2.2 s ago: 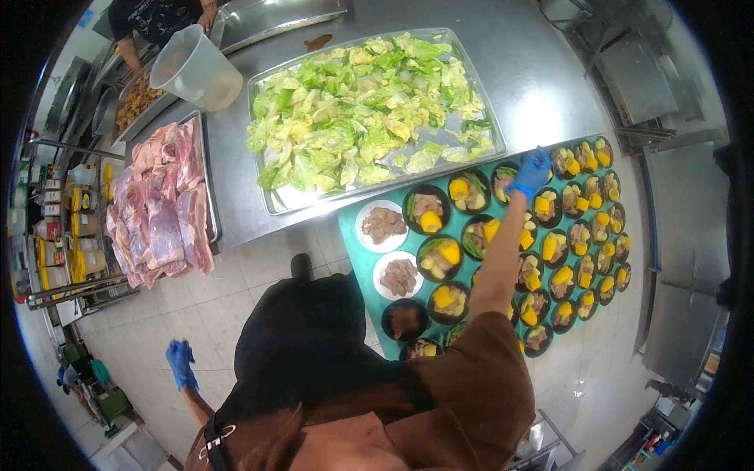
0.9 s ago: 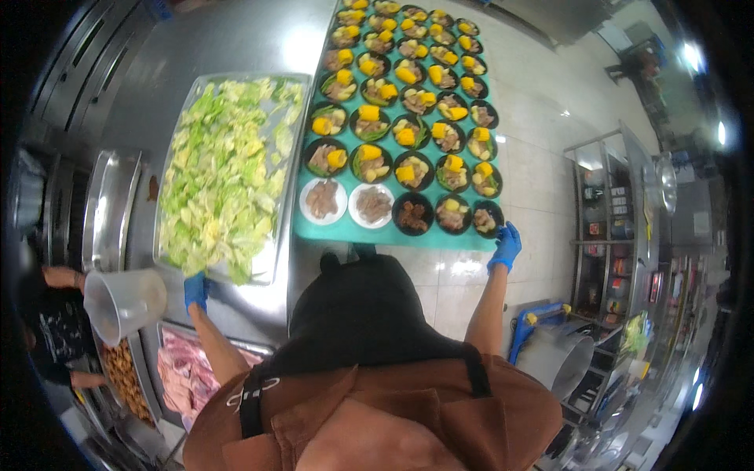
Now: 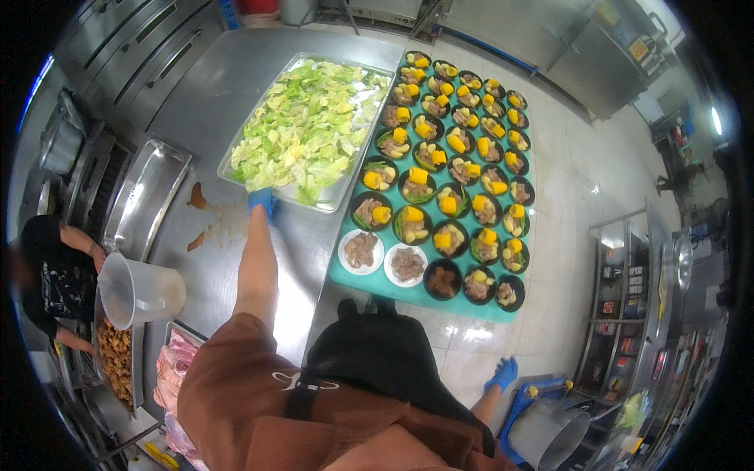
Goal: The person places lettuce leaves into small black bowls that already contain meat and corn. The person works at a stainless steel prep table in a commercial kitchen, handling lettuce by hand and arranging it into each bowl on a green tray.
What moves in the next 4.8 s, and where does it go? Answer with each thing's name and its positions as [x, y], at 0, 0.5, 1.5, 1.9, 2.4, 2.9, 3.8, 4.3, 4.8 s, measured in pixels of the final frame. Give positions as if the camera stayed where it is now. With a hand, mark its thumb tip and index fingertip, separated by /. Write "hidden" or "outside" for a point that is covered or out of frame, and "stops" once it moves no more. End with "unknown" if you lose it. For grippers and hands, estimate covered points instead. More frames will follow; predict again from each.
metal tray of lettuce: [309, 130] [310, 114] [333, 107] stops
left hand: [269, 186]/[270, 185] [279, 160]/[283, 165] [610, 359]/[604, 375] [686, 242]/[687, 245] [664, 143]/[664, 153] [624, 97]/[626, 102] [523, 41]/[525, 47] [500, 58]/[500, 59] [507, 52]/[502, 50]
right hand: [506, 360]/[512, 354] [474, 409]/[471, 408] [639, 356]/[638, 348] [678, 276]/[675, 268] [666, 202]/[662, 197] [620, 75]/[611, 70] [505, 37]/[497, 36] [408, 34]/[400, 36] [389, 78]/[380, 81]

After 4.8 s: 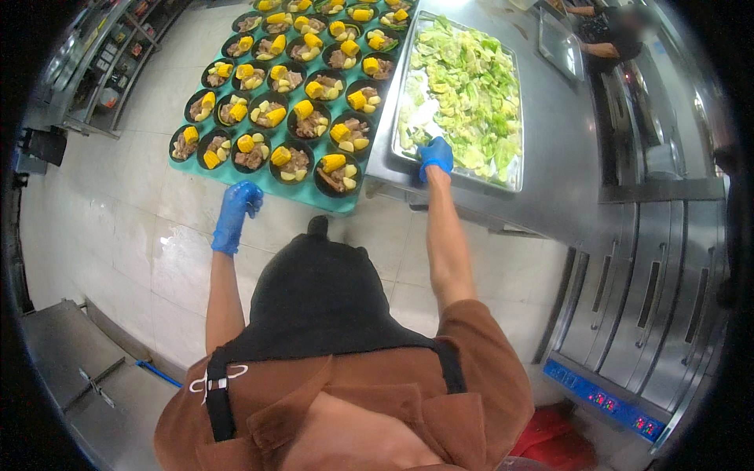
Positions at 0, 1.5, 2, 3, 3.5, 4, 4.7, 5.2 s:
small bunch of green vegetables: hidden [448, 151] [431, 161] [360, 170] [369, 177] [366, 168] [358, 178] [356, 189]
left hand: [251, 186]/[257, 197] [447, 137]/[442, 139] [394, 138]/[393, 145] [259, 273]/[263, 273] [249, 294]/[254, 294] [250, 284]/[255, 285] stops
right hand: [422, 147]/[431, 147] [447, 131]/[442, 130] [434, 164]/[433, 159] [356, 178]/[355, 173] [364, 181]/[368, 174] [359, 176]/[362, 171] [356, 182]/[357, 169] [359, 192]/[359, 185]

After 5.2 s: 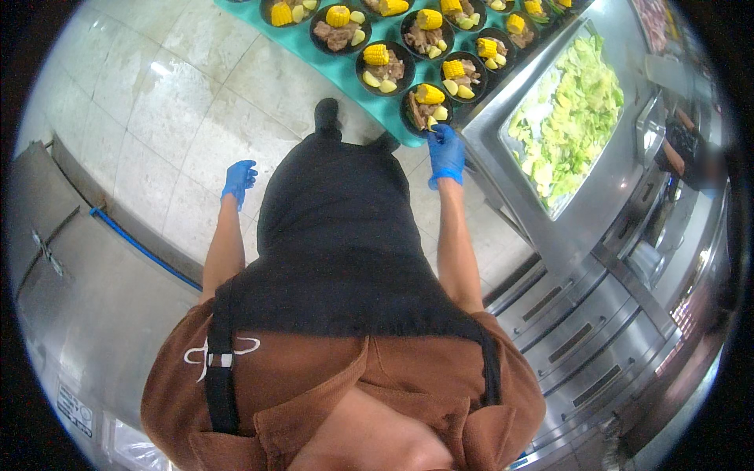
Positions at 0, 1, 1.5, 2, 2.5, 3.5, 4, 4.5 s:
single green vegetable piece: hidden hidden [551, 141] [432, 132] [417, 129] hidden hidden hidden
left hand: [252, 162]/[255, 163] [255, 168]/[258, 167] [256, 178]/[259, 180] [249, 150]/[252, 151] [238, 158]/[240, 160] [448, 102]/[449, 91] [519, 128]/[525, 123] [536, 122]/[529, 120]
right hand: [431, 134]/[434, 127] [519, 130]/[523, 131] [543, 145]/[549, 145] [435, 142]/[438, 140] [416, 137]/[420, 128] [511, 142]/[516, 138] [543, 145]/[546, 142] [538, 140]/[533, 133]

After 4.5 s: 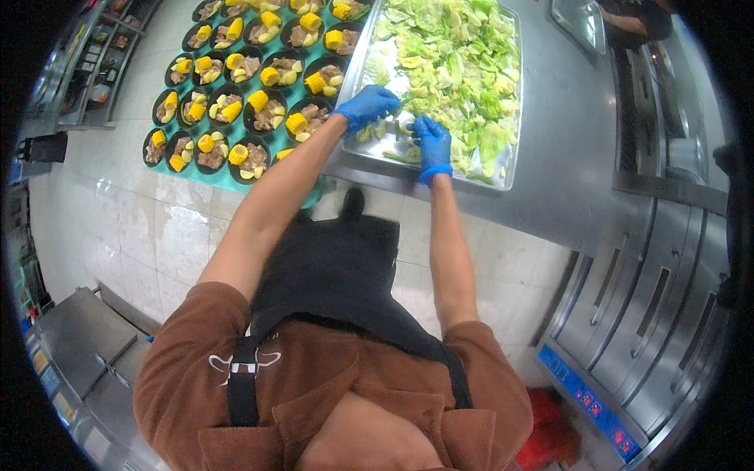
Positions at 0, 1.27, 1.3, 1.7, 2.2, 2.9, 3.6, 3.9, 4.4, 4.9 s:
small bunch of green vegetables: hidden [491, 168] [490, 169] [483, 162] [474, 155] [500, 139] [290, 130] [278, 140] stops
left hand: [399, 106]/[398, 109] [393, 148]/[395, 145] [393, 148]/[395, 146] [383, 126]/[382, 120] [348, 116]/[349, 111] [182, 214]/[190, 205] [212, 283]/[216, 282] [194, 273]/[199, 271] [201, 278]/[205, 278] [198, 283]/[202, 283]
right hand: [417, 120]/[414, 118] [487, 165]/[487, 161] [486, 173]/[487, 169] [483, 165]/[485, 155] [467, 154]/[479, 153] [502, 126]/[497, 120] [282, 138]/[286, 134] [276, 149]/[282, 142] stops

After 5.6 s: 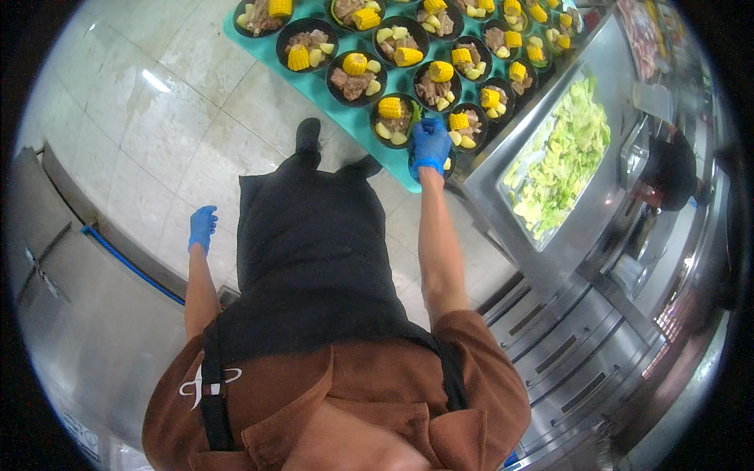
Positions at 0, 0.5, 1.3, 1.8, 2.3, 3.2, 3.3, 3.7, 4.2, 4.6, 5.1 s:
left hand: [212, 208]/[216, 207] [211, 204]/[215, 203] [211, 201]/[214, 201] [215, 202]/[218, 202] [219, 200]/[222, 201] [225, 203]/[228, 204] [227, 203]/[230, 204] [226, 200]/[229, 201] [226, 192]/[227, 193] [220, 167]/[223, 165] [448, 126]/[450, 115]
right hand: [418, 124]/[425, 123] [417, 122]/[425, 117] [415, 117]/[419, 115] [421, 114]/[423, 112] [419, 112]/[422, 105] [423, 124]/[426, 117] [421, 125]/[424, 119] [418, 127]/[423, 124] [419, 123]/[418, 118] [535, 170]/[540, 166] [551, 200]/[551, 198]

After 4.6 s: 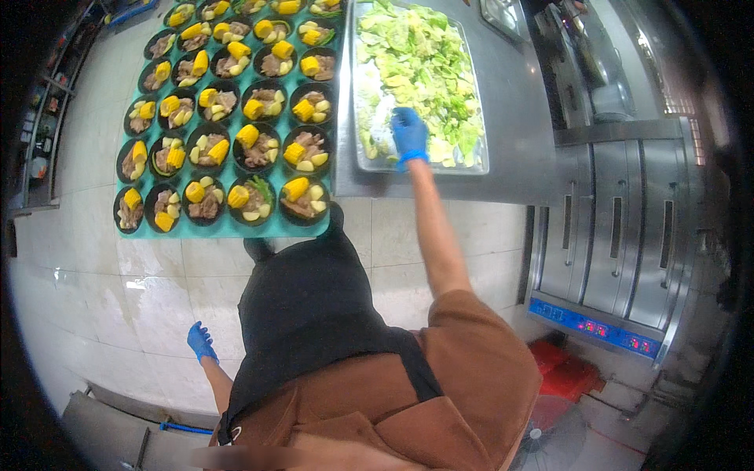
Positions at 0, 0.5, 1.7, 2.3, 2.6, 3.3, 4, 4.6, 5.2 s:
small bunch of green vegetables: hidden hidden [448, 122] [452, 123] [468, 116] [413, 94] [245, 192] [250, 193] [230, 200]
left hand: [196, 322]/[199, 320] [264, 176]/[262, 166] [425, 110]/[428, 106] [350, 134]/[349, 130] [301, 151]/[299, 145] [194, 297]/[194, 293] [228, 345]/[231, 344] [172, 283]/[173, 278] [181, 228]/[182, 221]
right hand: [394, 118]/[395, 111] [450, 121]/[451, 120] [448, 127]/[452, 120] [449, 123]/[449, 121] [469, 108]/[464, 105] [407, 86]/[400, 77] [232, 184]/[232, 182] [240, 179]/[239, 180] [225, 183]/[225, 182]

